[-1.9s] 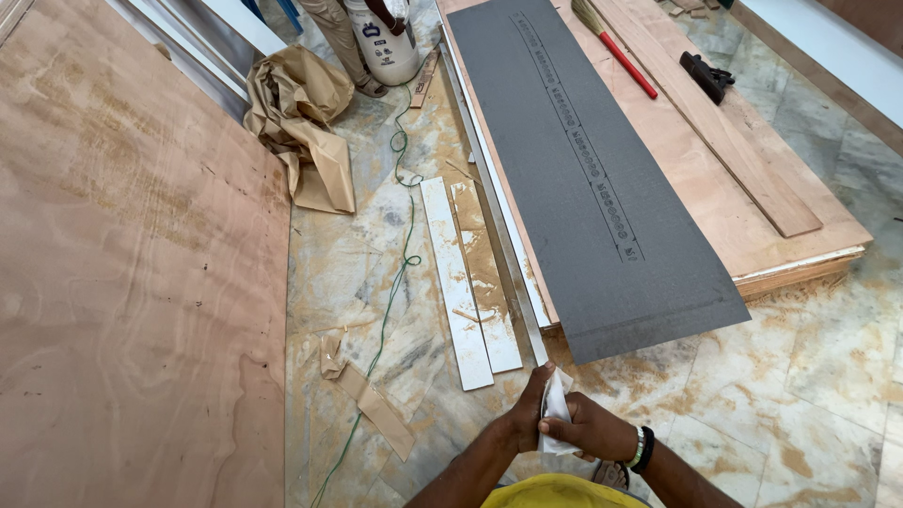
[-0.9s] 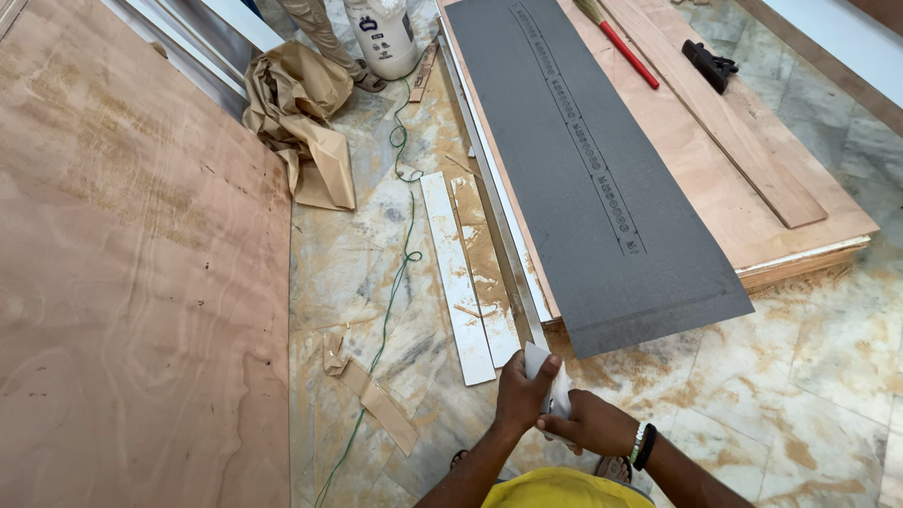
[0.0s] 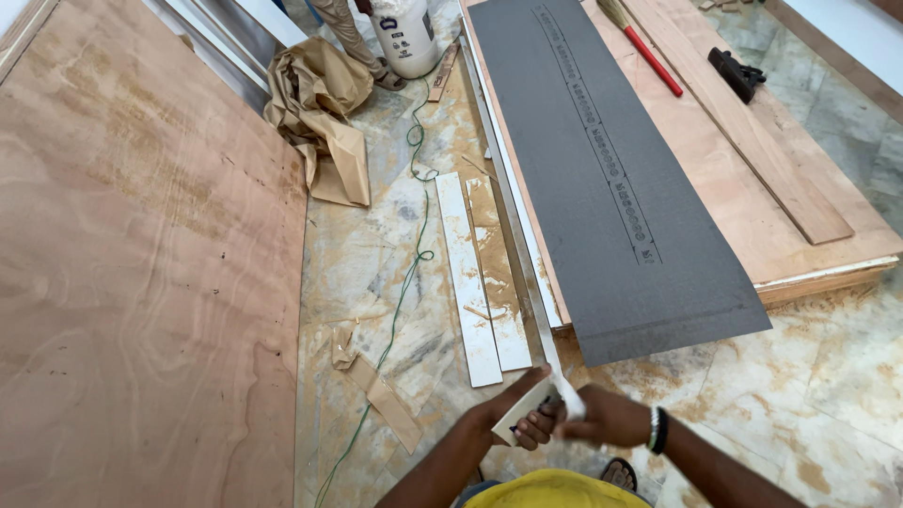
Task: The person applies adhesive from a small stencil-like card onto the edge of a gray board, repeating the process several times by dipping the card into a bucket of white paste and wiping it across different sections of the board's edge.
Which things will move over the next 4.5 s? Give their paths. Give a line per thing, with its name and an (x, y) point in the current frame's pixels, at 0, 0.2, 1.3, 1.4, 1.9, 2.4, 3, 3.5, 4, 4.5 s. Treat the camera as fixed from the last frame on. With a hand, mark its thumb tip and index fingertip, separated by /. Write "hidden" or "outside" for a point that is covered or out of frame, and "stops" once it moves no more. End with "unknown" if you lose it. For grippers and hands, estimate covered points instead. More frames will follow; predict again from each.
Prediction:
small white laminate card: (523, 411) (525, 413) (544, 403) (544, 403) (521, 389) (538, 382) (538, 391) (541, 379) stops
thin translucent protective film: (569, 398) (580, 383) (578, 392) (578, 393) (609, 381) hidden hidden hidden hidden hidden
left hand: (546, 361)/(544, 408) (544, 369)/(541, 410) (556, 382)/(566, 385) (557, 382)/(568, 386) (539, 382)/(534, 375) (540, 365)/(541, 364) (551, 365)/(547, 372) (531, 348)/(541, 353) (534, 348)/(538, 350) (537, 351)/(547, 359)
right hand: (557, 440)/(571, 443) (571, 401)/(590, 413) (569, 381)/(567, 392) (570, 379)/(567, 392) (608, 347)/(605, 363) (561, 370)/(566, 374) (561, 373)/(570, 385) (558, 381)/(558, 385) (560, 382)/(556, 379) (570, 372)/(565, 386)

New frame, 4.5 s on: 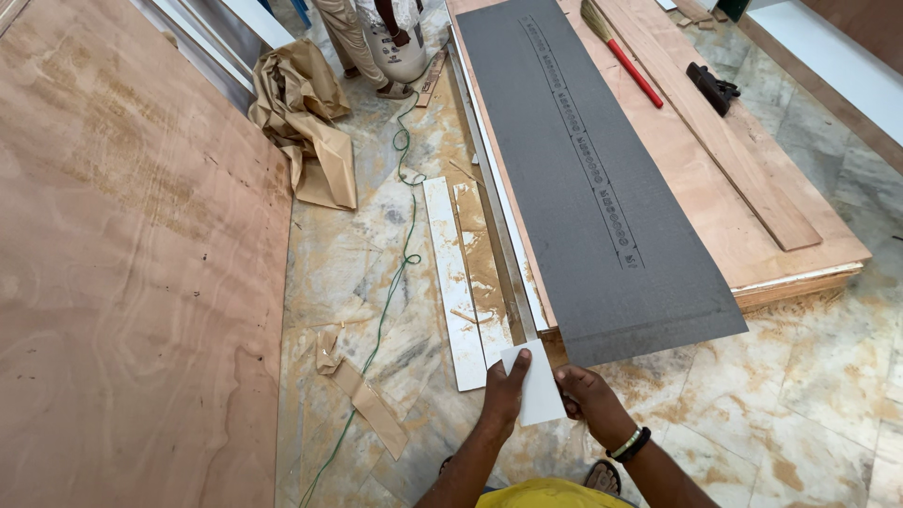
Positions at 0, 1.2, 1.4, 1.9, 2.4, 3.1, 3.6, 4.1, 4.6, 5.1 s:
small white laminate card: (533, 382) (519, 392) (515, 383) (516, 377) (526, 373) (533, 372) (525, 363) (524, 376) (500, 353) (526, 372)
thin translucent protective film: hidden (561, 447) (562, 448) (564, 443) (563, 440) (545, 440) (547, 432) (542, 446) (563, 435) (563, 435)
left hand: (524, 352)/(534, 361) (513, 361)/(521, 373) (511, 355)/(514, 365) (503, 355)/(514, 368) (524, 374)/(523, 382) (531, 372)/(518, 381) (513, 356)/(512, 378) (530, 359)/(522, 360) (491, 342)/(494, 338) (523, 359)/(527, 366)
right hand: (557, 373)/(551, 387) (534, 380)/(537, 391) (545, 381)/(539, 393) (531, 387)/(529, 394) (537, 382)/(539, 384) (534, 384)/(531, 379) (538, 372)/(536, 374) (531, 383)/(523, 382) (557, 379)/(575, 402) (536, 381)/(537, 383)

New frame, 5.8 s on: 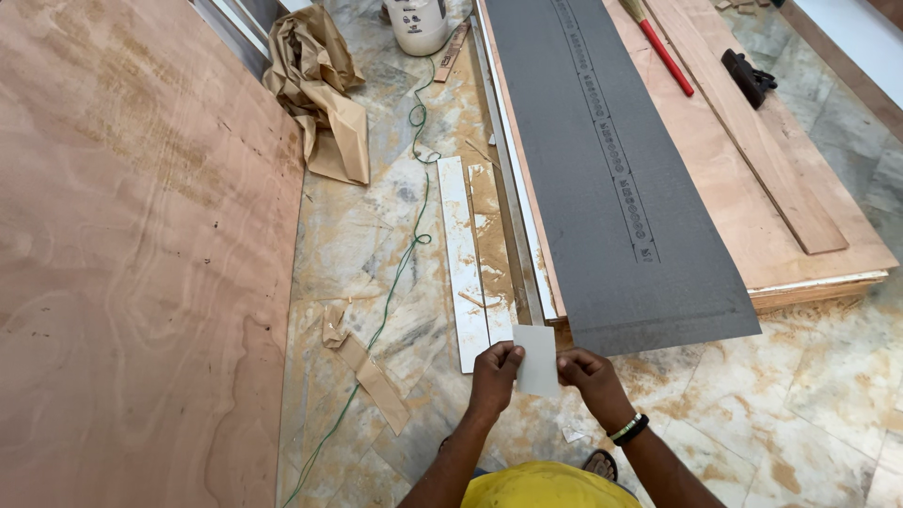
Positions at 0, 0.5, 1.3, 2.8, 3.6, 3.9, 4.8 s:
small white laminate card: (536, 360) (532, 352) (517, 352) (537, 366) (544, 378) (561, 384) (568, 375)
left hand: (522, 349)/(527, 352) (539, 349)/(528, 338) (494, 329)/(541, 333) (515, 342)/(559, 359) (520, 351)/(556, 357) (539, 363)/(551, 375) (550, 374)/(547, 376)
right hand: (563, 357)/(555, 362) (546, 368)/(545, 379) (535, 390)/(538, 346) (535, 372)/(537, 368) (549, 361)/(564, 337) (563, 356)/(565, 348) (562, 355)/(568, 345)

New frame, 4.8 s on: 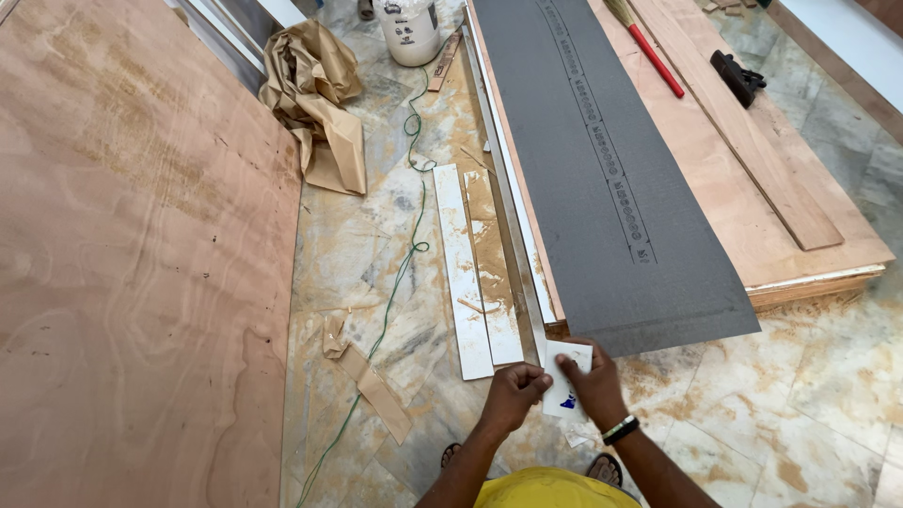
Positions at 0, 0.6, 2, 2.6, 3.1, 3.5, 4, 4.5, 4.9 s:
small white laminate card: (567, 380) (606, 323) (563, 389) (619, 391) (613, 365) (596, 326) (610, 256) (633, 251) (635, 266)
left hand: (549, 379)/(546, 382) (548, 418)/(529, 373) (545, 358)/(552, 363) (582, 385)/(587, 395) (588, 335)/(589, 335) (582, 300)/(580, 304) (594, 260)/(591, 269) (512, 250)/(524, 265) (486, 284)/(475, 277)
right hand: (560, 359)/(566, 349) (613, 299)/(620, 296) (561, 380)/(557, 384) (620, 375)/(612, 373) (616, 351)/(609, 351) (592, 315)/(592, 315) (610, 241)/(604, 241) (635, 238)/(630, 243) (637, 252)/(630, 253)

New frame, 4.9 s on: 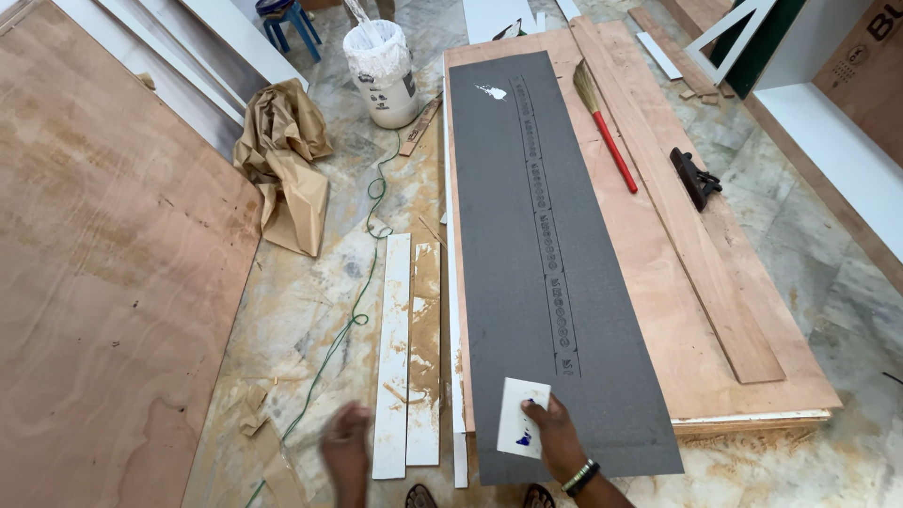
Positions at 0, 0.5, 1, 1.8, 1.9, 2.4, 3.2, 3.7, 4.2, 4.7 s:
small white laminate card: (522, 418) (504, 419) (546, 421) (607, 377) (622, 375) (487, 480) (440, 484) (445, 486) (458, 495) (451, 497)
left hand: (361, 414)/(354, 403) (496, 409)/(491, 414) (479, 418)/(484, 420) (298, 421)/(326, 422) (264, 436)/(309, 445) (404, 457)/(426, 466) (427, 481)/(433, 492) (412, 476)/(419, 477) (372, 452)/(379, 447) (380, 457)/(393, 474)
right hand: (525, 403)/(522, 399) (512, 399)/(501, 396) (558, 406)/(549, 408) (623, 360)/(615, 366) (633, 358)/(626, 356) (495, 473)/(493, 456) (443, 466)/(441, 458) (447, 471)/(449, 460) (458, 481)/(460, 472) (453, 483)/(453, 473)

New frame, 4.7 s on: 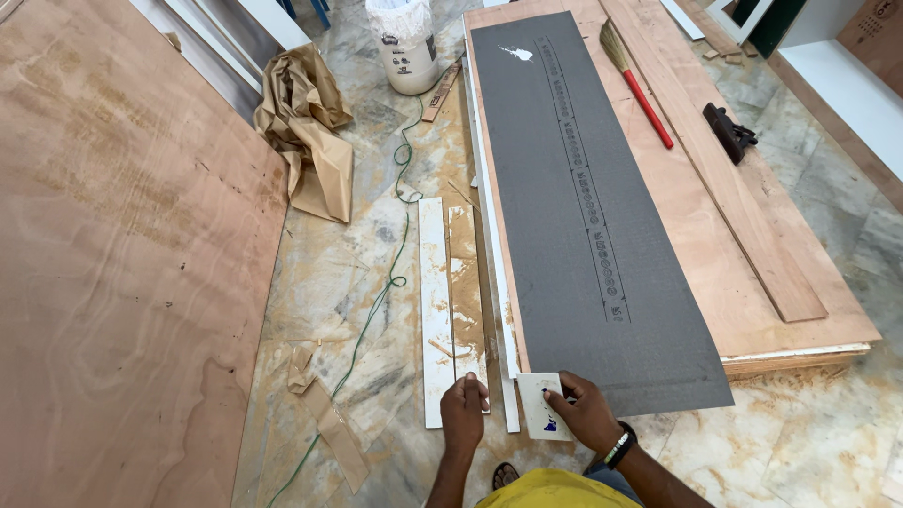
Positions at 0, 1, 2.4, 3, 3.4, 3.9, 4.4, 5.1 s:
small white laminate card: (545, 406) (550, 404) (547, 355) (570, 344) (592, 346) (599, 347) (623, 338) (633, 332)
left hand: (472, 376)/(485, 393) (513, 390)/(510, 387) (423, 366)/(404, 360) (543, 338)/(542, 331) (567, 323)/(567, 324) (570, 324)/(567, 328) (601, 326)/(596, 329) (613, 331)/(609, 332)
right hand: (546, 393)/(543, 387) (552, 391)/(548, 384) (548, 335)/(542, 314) (576, 320)/(569, 307) (593, 323)/(585, 308) (594, 326)/(586, 310) (623, 316)/(616, 298) (635, 311)/(629, 293)

